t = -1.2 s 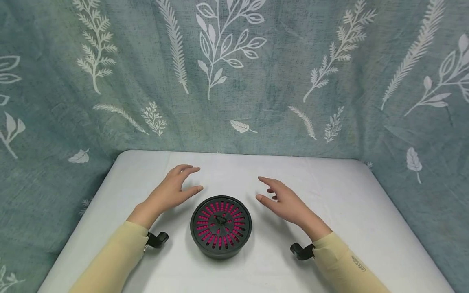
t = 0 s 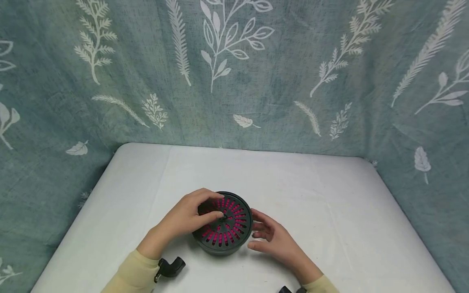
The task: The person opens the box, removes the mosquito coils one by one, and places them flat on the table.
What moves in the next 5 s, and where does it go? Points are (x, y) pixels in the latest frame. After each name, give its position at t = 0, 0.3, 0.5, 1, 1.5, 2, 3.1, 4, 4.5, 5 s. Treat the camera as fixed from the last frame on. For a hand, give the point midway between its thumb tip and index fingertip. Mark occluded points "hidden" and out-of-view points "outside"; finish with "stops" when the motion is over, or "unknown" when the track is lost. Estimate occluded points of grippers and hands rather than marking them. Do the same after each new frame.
black slotted round lid: (222, 219) (223, 219) (223, 219) (223, 218) (208, 208) (174, 197) (142, 205) stops
left hand: (228, 204) (232, 212) (232, 214) (231, 213) (215, 200) (182, 190) (150, 195) (149, 194) (168, 194) (195, 208)

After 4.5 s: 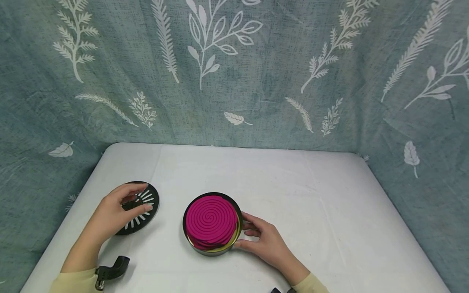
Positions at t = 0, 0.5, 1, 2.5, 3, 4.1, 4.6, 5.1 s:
left hand: (158, 194) (186, 208) (195, 215) unknown
right hand: (242, 224) (243, 224) (242, 224) (245, 223) (246, 205) (225, 204) stops

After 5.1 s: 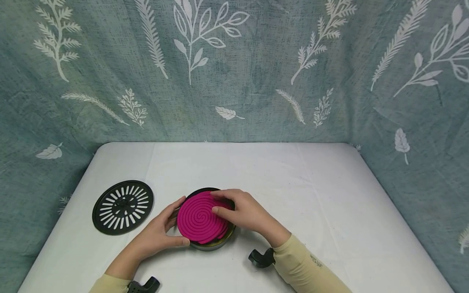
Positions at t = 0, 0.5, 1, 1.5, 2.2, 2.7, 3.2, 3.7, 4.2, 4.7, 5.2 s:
magenta mosquito coil: (201, 216) (201, 216) (202, 216) (202, 216) (202, 216) (203, 217) (203, 217) (212, 204) (228, 184) (240, 175) (245, 169)
right hand: (218, 200) (220, 197) (222, 197) (223, 198) (222, 202) (222, 202) (223, 201) (232, 190) (248, 175) (260, 168) (264, 164)

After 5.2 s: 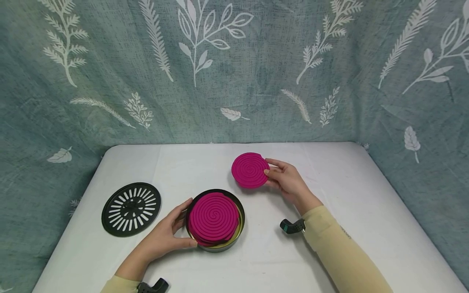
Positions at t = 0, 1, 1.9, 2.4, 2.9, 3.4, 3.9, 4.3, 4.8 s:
right hand: (270, 164) (274, 161) (276, 164) (281, 165) (283, 165) (283, 164) (275, 170) (265, 177) (255, 182)

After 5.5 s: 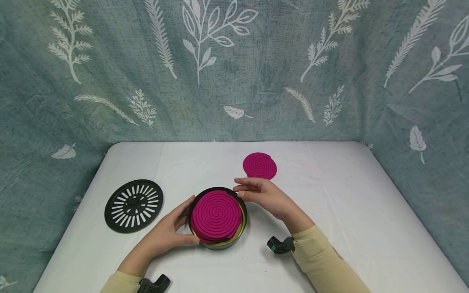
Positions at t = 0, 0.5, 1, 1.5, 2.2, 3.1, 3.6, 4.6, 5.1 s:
right hand: (242, 186) (238, 191) (235, 192) (233, 194) (231, 195) (233, 188) (233, 191) (230, 200) (231, 201)

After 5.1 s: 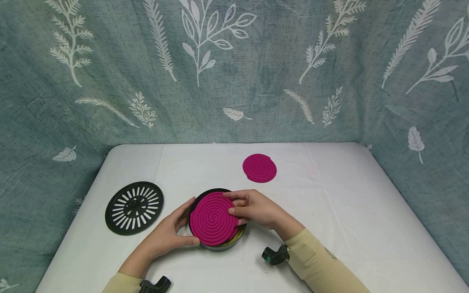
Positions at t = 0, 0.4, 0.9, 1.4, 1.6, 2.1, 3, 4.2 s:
magenta mosquito coil: (213, 218) (217, 217) (222, 208) (237, 193) (244, 188) (261, 179) (283, 167) (297, 166)
right hand: (231, 202) (236, 199) (241, 192) (257, 180) (265, 176) (280, 171) (301, 162) (315, 161)

